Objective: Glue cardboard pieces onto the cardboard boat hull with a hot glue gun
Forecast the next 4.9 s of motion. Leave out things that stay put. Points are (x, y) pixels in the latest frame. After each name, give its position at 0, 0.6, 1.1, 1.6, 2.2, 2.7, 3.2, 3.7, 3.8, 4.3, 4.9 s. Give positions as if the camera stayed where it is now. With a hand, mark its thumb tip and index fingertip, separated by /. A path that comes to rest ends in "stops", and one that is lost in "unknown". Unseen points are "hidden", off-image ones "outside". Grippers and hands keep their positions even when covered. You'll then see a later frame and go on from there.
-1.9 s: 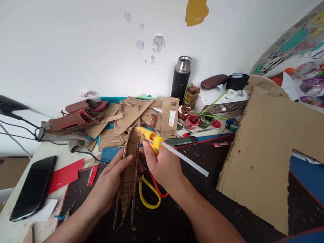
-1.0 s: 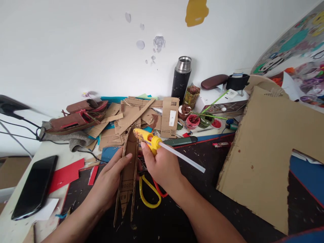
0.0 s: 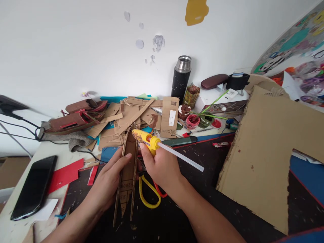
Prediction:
cardboard boat hull: (128, 174) (128, 174) (128, 174) (127, 174) (128, 173) (128, 173) (127, 173) (127, 172) (127, 172) (127, 171) (86, 149)
left hand: (133, 155)/(130, 145) (135, 155)/(135, 147) (135, 154)/(135, 147) (136, 154)/(136, 149) (136, 154)/(136, 147) (132, 154)/(131, 146) (134, 154)/(134, 148) (130, 155)/(126, 145) (130, 154)/(126, 145) (132, 153)/(131, 144) (93, 134)/(101, 132)
right hand: (141, 144)/(144, 146) (143, 142)/(144, 148) (142, 143)/(144, 148) (142, 142)/(145, 150) (142, 143)/(144, 149) (139, 145)/(141, 152) (139, 146)/(141, 155) (138, 147)/(141, 152) (137, 147)/(140, 152) (136, 148)/(138, 153) (143, 143)/(150, 162)

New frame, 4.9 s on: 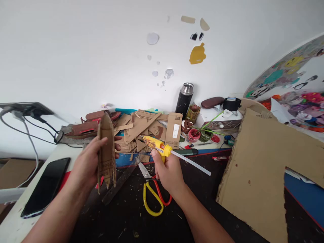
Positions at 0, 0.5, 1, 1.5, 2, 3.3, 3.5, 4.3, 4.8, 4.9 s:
cardboard boat hull: (106, 151) (70, 143) (75, 144) (95, 147) (136, 148) (125, 169) (123, 170) (114, 182) (113, 185) (113, 185)
yellow hot glue gun: (161, 148) (122, 192) (106, 231) outside stops
left hand: (113, 139)/(118, 138) (62, 126)/(88, 126) (64, 126)/(94, 130) (84, 127)/(110, 130) (140, 157)/(139, 141) (115, 142)/(126, 139) (113, 141)/(124, 138) (108, 138)/(117, 137) (114, 141)/(114, 142) (115, 142)/(114, 142)
right hand: (153, 150)/(157, 168) (125, 198)/(126, 189) outside/(112, 228) (113, 213)/(110, 210) (153, 150)/(145, 153) (136, 167)/(133, 156) (130, 173)/(125, 171) (116, 187)/(122, 197) (109, 197)/(115, 203) (109, 198)/(115, 204)

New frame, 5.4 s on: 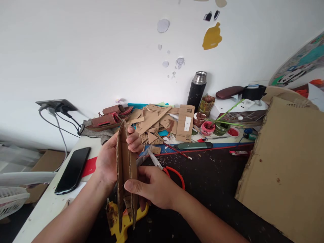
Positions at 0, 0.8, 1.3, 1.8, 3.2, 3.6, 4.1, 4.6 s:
cardboard boat hull: (127, 171) (127, 170) (126, 171) (126, 171) (139, 149) (147, 150) (148, 151) (148, 152)
left hand: (130, 132)/(125, 132) (125, 127)/(126, 130) (127, 128)/(124, 132) (127, 128)/(126, 133) (145, 150)/(146, 149) (151, 152)/(153, 156) (153, 153)/(150, 161) (151, 156)/(150, 160)
right hand: (122, 181)/(126, 187) (119, 184)/(129, 187) (120, 185)/(130, 188) (120, 184)/(129, 187) (156, 145)/(157, 150) (151, 149)/(155, 149) (152, 148)/(155, 152) (152, 149)/(155, 152)

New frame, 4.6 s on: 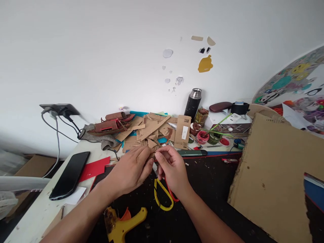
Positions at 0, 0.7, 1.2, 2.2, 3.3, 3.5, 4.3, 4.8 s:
cardboard boat hull: (150, 155) (151, 156) (149, 154) (126, 189) (128, 191) (131, 194) (129, 191) (129, 190)
left hand: (154, 159)/(152, 163) (153, 157)/(152, 163) (152, 156)/(153, 160) (153, 155)/(152, 166) (153, 151)/(156, 163) (156, 155)/(159, 167) (153, 151)/(156, 161) (150, 147)/(154, 156)
right hand: (156, 151)/(157, 156) (155, 151)/(157, 156) (165, 144)/(160, 153) (157, 150)/(157, 157) (161, 147)/(157, 152) (158, 148)/(158, 155) (164, 144)/(166, 156) (159, 148)/(158, 157)

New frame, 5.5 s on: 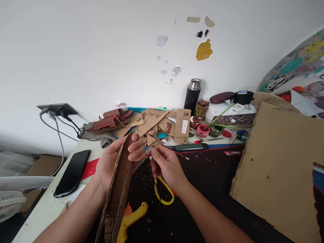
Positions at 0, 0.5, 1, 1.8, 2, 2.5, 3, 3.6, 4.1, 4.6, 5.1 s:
cardboard boat hull: (119, 187) (118, 187) (120, 187) (124, 184) (127, 179) (132, 174) (140, 173) (141, 161) (147, 170) (150, 169) (151, 171)
left hand: (134, 140)/(130, 139) (133, 140)/(129, 140) (134, 140)/(132, 141) (135, 137)/(136, 142) (128, 134)/(132, 137) (128, 133)/(133, 134) (130, 134)/(137, 134) (130, 130)/(136, 134) (143, 139)/(149, 140) (147, 143)/(152, 134) (148, 146)/(153, 136)
right hand: (149, 147)/(148, 157) (147, 150)/(147, 160) (145, 151)/(146, 163) (142, 152)/(144, 163) (142, 153)/(144, 164) (148, 149)/(146, 160) (149, 150)/(148, 160) (143, 155)/(148, 160) (146, 154)/(148, 163) (149, 151)/(151, 161) (149, 152)/(150, 161)

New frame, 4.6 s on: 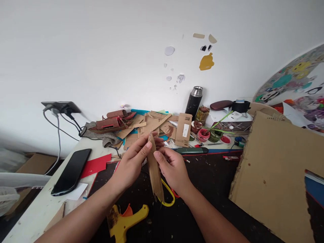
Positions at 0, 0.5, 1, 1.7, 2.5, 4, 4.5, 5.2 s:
cardboard boat hull: (155, 167) (156, 169) (156, 170) (161, 170) (158, 170) (147, 159) (147, 168) (146, 170)
left hand: (153, 143)/(157, 134) (155, 144)/(158, 136) (150, 139)/(155, 133) (138, 129)/(137, 146) (160, 146)/(160, 140) (148, 137)/(144, 129) (159, 149)/(156, 141) (157, 149)/(156, 144)
right hand: (154, 150)/(154, 161) (155, 150)/(154, 161) (158, 147)/(158, 157) (167, 141)/(169, 154) (164, 141)/(162, 152) (145, 158)/(147, 166) (164, 140)/(162, 153) (162, 142)/(161, 152)

